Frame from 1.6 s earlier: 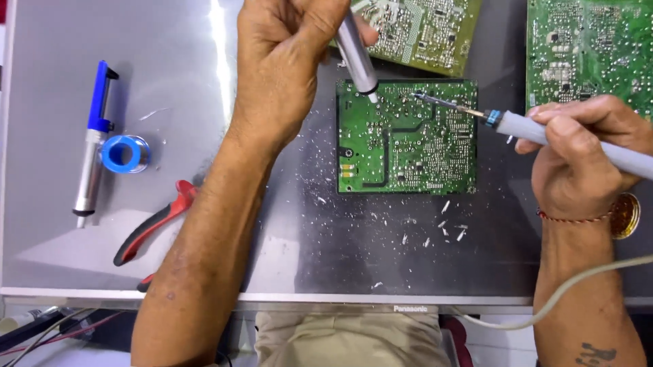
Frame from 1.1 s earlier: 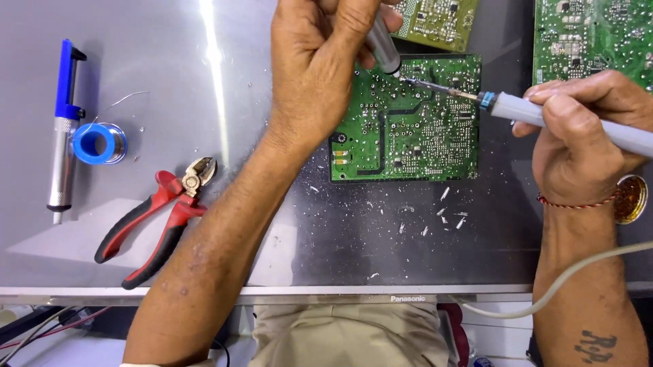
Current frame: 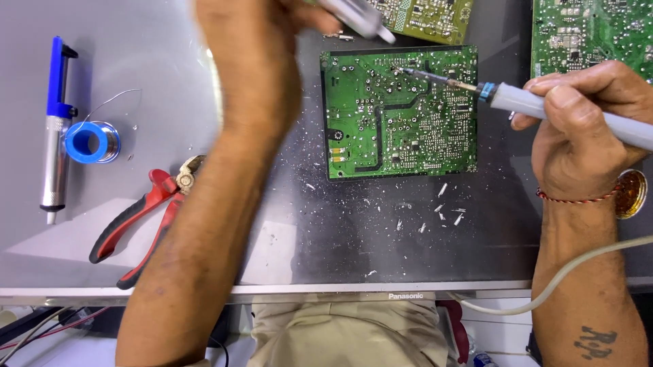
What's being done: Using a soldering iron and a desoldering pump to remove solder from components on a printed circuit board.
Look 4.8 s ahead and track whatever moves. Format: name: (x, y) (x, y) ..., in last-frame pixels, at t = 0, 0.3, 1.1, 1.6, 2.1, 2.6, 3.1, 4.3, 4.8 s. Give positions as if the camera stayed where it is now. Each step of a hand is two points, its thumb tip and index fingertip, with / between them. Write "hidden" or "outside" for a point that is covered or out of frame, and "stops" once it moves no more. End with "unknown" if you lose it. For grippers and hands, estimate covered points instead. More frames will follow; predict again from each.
grey soldering iron: (522, 102) (561, 75) outside (493, 9) outside outside outside (559, 117) (555, 218)
blue and silver desoldering pump: (329, 10) (320, 9) (373, 76) (429, 122) (460, 141) (455, 164) (448, 148) outside (272, 8)
right hand: (557, 93)/(551, 93) (605, 77)/(585, 75) outside/(645, 57) (576, 62)/(511, 16) outside/(584, 8) (529, 153)/(591, 44) (525, 78)/outside (405, 159)/(472, 167) (470, 236)/(503, 244)

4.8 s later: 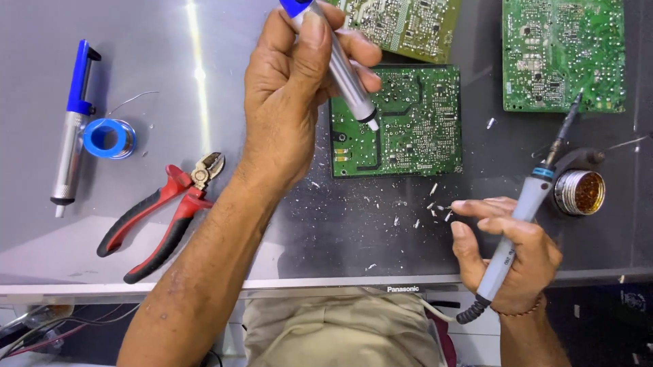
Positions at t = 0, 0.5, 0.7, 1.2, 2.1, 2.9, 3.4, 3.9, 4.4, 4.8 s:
grey soldering iron: (529, 202) (624, 144) (617, 92) (523, 103) (518, 105) stops
blue and silver desoldering pump: (308, 18) outside outside outside (375, 6) (385, 17) (389, 21) (391, 21) (390, 24) (393, 26)
left hand: (315, 25)/(336, 25) outside outside outside outside outside outside outside stops
right hand: (459, 223)/(487, 227) outside/(633, 143) (640, 83)/(627, 79) (548, 95)/(540, 98) (540, 93)/(533, 99) (537, 97)/(535, 96) (539, 101)/(537, 97) (539, 102)/(536, 97) (542, 105)/(542, 97) (542, 105)/(543, 99)

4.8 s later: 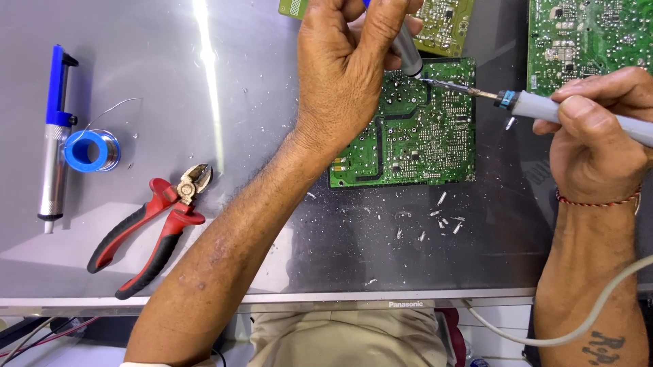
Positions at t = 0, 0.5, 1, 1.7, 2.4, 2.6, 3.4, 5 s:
blue and silver desoldering pump: (393, 24) (390, 25) (390, 25) (392, 26) (388, 23) (370, 24) (307, 28) hidden
right hand: (574, 106)/(576, 99) (576, 106)/(575, 96) (572, 106)/(572, 97) (573, 106)/(573, 96) (580, 106)/(577, 95) (581, 104)/(579, 94) (564, 108)/(563, 99) (559, 103)/(555, 97)

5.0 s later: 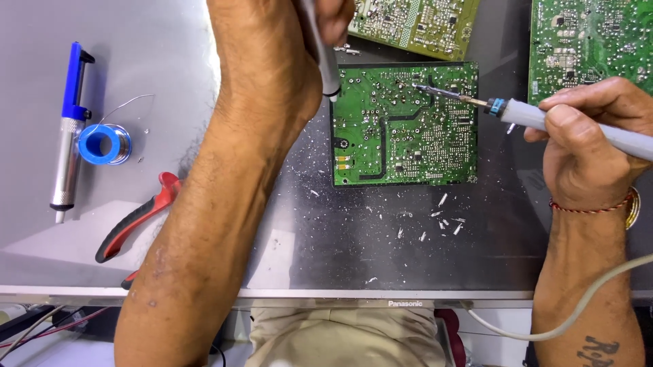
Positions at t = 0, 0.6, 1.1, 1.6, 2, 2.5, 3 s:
grey soldering iron: (531, 116) (530, 114) (531, 117) (530, 116) (531, 116) (549, 115) (545, 119)
blue and silver desoldering pump: hidden hidden (374, 26) (383, 38) (386, 39) (345, 18) (364, 33)
right hand: (558, 108)/(555, 101) (558, 113)/(549, 100) (559, 112)/(556, 103) (560, 113)/(557, 103) (563, 113)/(558, 102) (586, 112)/(583, 105) (582, 117)/(581, 112)

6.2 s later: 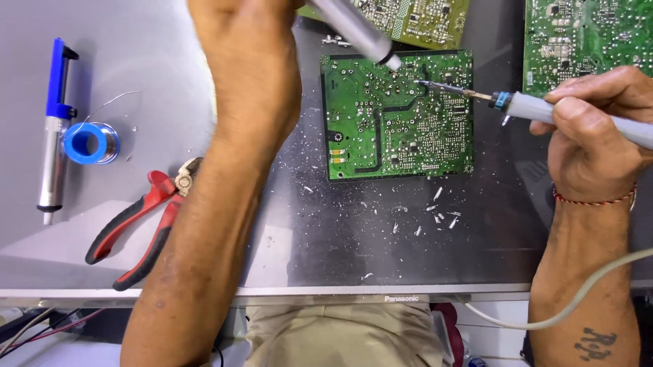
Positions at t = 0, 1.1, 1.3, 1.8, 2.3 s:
grey soldering iron: (537, 109) (535, 108) (535, 108) (556, 105) (540, 103)
blue and silver desoldering pump: hidden (383, 34) (386, 35) (373, 31) (309, 10)
right hand: (566, 106)/(564, 96) (570, 106)/(569, 96) (570, 105)/(568, 96) (591, 103)/(582, 95) (573, 101)/(570, 96)

